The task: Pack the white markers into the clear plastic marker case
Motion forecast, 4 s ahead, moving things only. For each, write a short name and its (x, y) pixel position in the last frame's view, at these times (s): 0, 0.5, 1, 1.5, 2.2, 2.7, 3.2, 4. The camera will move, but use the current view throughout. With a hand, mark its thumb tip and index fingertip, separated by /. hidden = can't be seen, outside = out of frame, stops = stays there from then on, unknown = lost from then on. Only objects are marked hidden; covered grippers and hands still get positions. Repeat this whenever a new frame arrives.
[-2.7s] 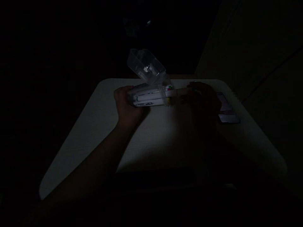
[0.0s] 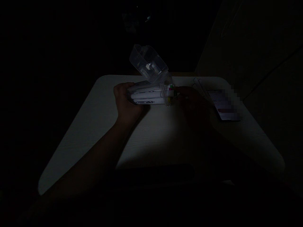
right hand: (178, 95)/(170, 90) (173, 101)/(167, 90) (171, 104)/(164, 89) (171, 105)/(162, 88) (169, 108)/(164, 86) (175, 102)/(170, 85) (180, 106)/(182, 92) (182, 105)/(180, 90)

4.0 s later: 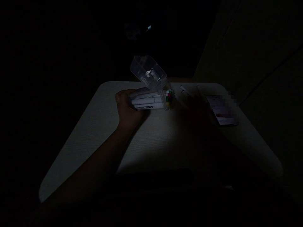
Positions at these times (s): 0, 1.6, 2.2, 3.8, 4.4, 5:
white marker with orange ends: hidden (189, 99) (189, 99) hidden (184, 90) (179, 91)
right hand: (181, 110)/(179, 96) (181, 110)/(180, 101) (180, 109)/(181, 105) unknown

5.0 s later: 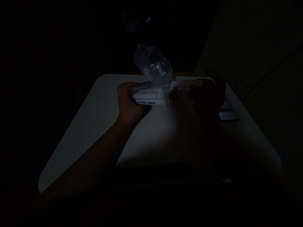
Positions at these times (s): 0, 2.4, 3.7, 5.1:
white marker with orange ends: (180, 84) (156, 88) stops
left hand: (147, 101)/(137, 86) (138, 88)/(140, 95) (134, 91)/(133, 100) (133, 90)/(133, 97)
right hand: (191, 86)/(199, 73) (174, 95)/(168, 78) (178, 105)/(176, 97) (180, 105)/(183, 105)

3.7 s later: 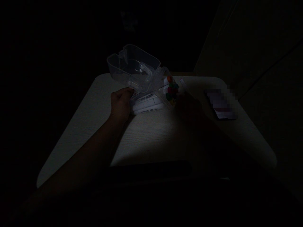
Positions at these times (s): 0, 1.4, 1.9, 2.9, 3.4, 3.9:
white marker with red ends: hidden (188, 93) (188, 94) hidden (194, 78) (167, 88)
right hand: (176, 104)/(174, 96) (179, 105)/(182, 104) (180, 101)/(178, 98) unknown

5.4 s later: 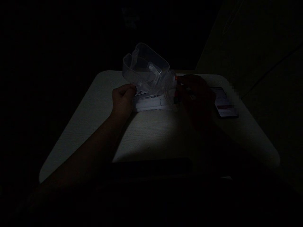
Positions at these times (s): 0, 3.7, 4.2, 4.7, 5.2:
left hand: (134, 89)/(138, 90) (134, 87)/(133, 95) (134, 88)/(133, 95) (134, 88)/(133, 94) (134, 89)/(135, 94)

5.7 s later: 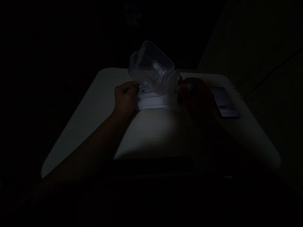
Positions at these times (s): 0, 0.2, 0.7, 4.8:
white marker with blue ends: (166, 90) (164, 90) (157, 91) (154, 94)
left hand: (137, 87)/(142, 87) (137, 87)/(140, 89) (136, 86)/(139, 88) (134, 88)/(135, 93)
right hand: (180, 85)/(177, 83) (178, 88)/(175, 80) (178, 92)/(171, 77) unknown

